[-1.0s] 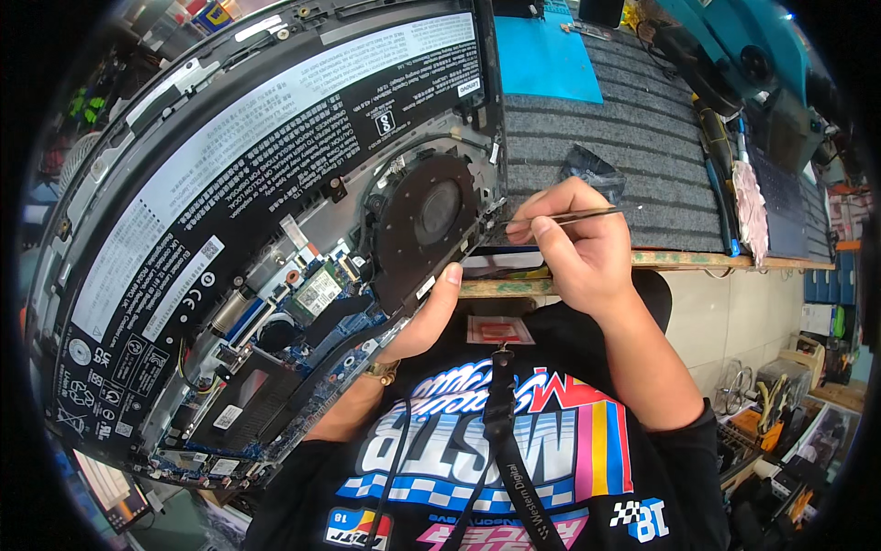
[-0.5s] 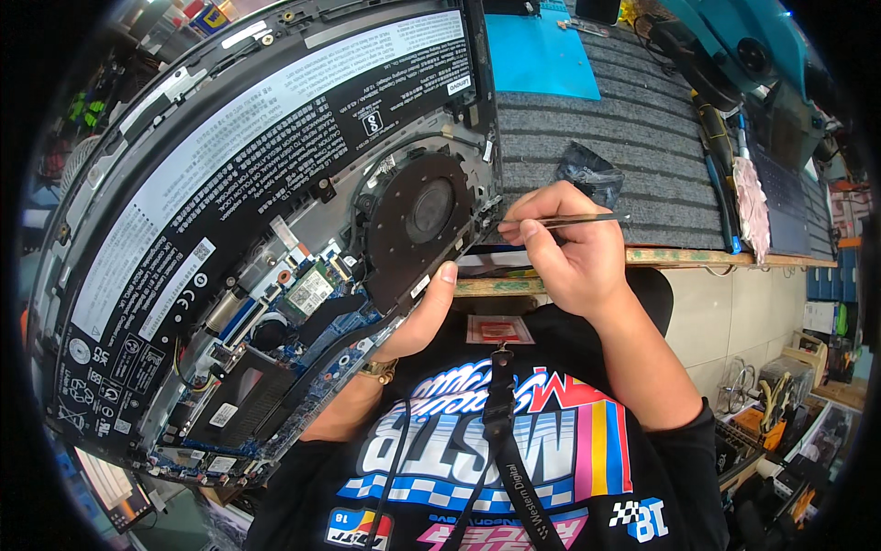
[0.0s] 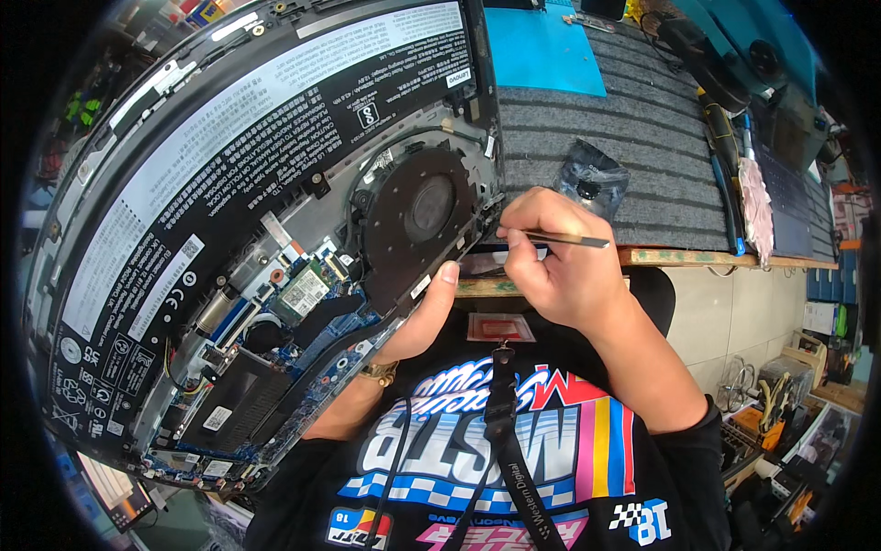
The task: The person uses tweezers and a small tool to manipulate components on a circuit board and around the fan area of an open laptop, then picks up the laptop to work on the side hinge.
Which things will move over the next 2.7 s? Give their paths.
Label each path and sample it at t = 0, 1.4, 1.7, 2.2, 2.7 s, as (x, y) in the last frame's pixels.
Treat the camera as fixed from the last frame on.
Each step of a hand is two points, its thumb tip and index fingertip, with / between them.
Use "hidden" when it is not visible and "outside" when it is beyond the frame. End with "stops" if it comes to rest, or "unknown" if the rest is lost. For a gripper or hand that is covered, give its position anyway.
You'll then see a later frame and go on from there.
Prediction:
open laptop with exposed internals: (257, 227) (253, 237) (256, 220) (251, 200) (261, 182)
metal tweezers: (553, 237) (554, 209) (560, 207) (616, 238) (662, 298)
left hand: (447, 269)/(452, 235) (447, 273)/(452, 238) (446, 271)/(448, 235) (431, 286)/(425, 237) (415, 329)/(364, 230)
right hand: (517, 231)/(515, 227) (522, 211)/(515, 229) (527, 210)/(522, 221) (606, 238)/(590, 238) (630, 295)/(621, 291)

